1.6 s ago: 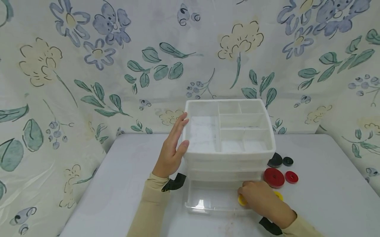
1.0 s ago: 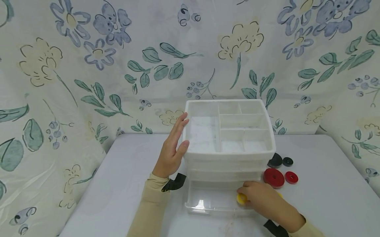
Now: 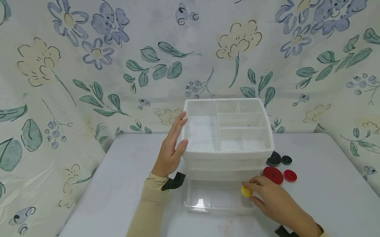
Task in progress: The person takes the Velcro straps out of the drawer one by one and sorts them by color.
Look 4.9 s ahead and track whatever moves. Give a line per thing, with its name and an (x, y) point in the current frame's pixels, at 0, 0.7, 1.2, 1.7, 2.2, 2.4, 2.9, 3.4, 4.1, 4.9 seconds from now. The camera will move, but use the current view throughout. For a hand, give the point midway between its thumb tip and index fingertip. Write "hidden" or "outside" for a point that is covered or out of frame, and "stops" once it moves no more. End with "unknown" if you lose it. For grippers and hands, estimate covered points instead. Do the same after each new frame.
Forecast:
rolled yellow Velcro strap: (247, 191) (256, 189) (264, 189) (274, 189) (282, 187) (285, 188) (289, 189) (292, 192) (292, 195) (292, 195)
right hand: (236, 192) (244, 190) (252, 190) (262, 192) (271, 190) (273, 190) (278, 191) (281, 193) stops

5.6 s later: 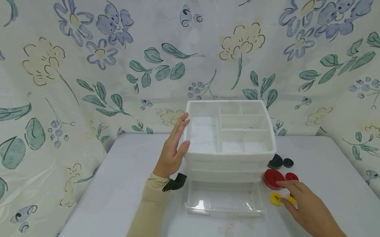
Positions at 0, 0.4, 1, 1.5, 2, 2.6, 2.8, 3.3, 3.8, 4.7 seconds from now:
clear plastic drawer: (224, 198) (224, 198) (224, 198) (224, 198) (224, 198) (224, 198) (224, 197) (224, 195) (224, 191) (225, 186)
right hand: (268, 194) (250, 197) (229, 205) (221, 213) (215, 216) (211, 212) (212, 211) (213, 207) (213, 200) (214, 190)

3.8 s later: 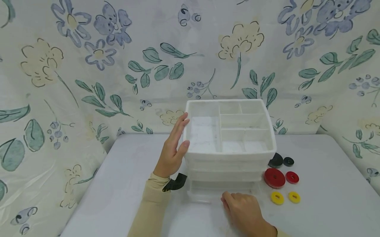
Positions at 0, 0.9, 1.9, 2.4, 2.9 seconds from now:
right hand: (213, 200) (214, 190) (215, 183) (215, 182) (217, 185)

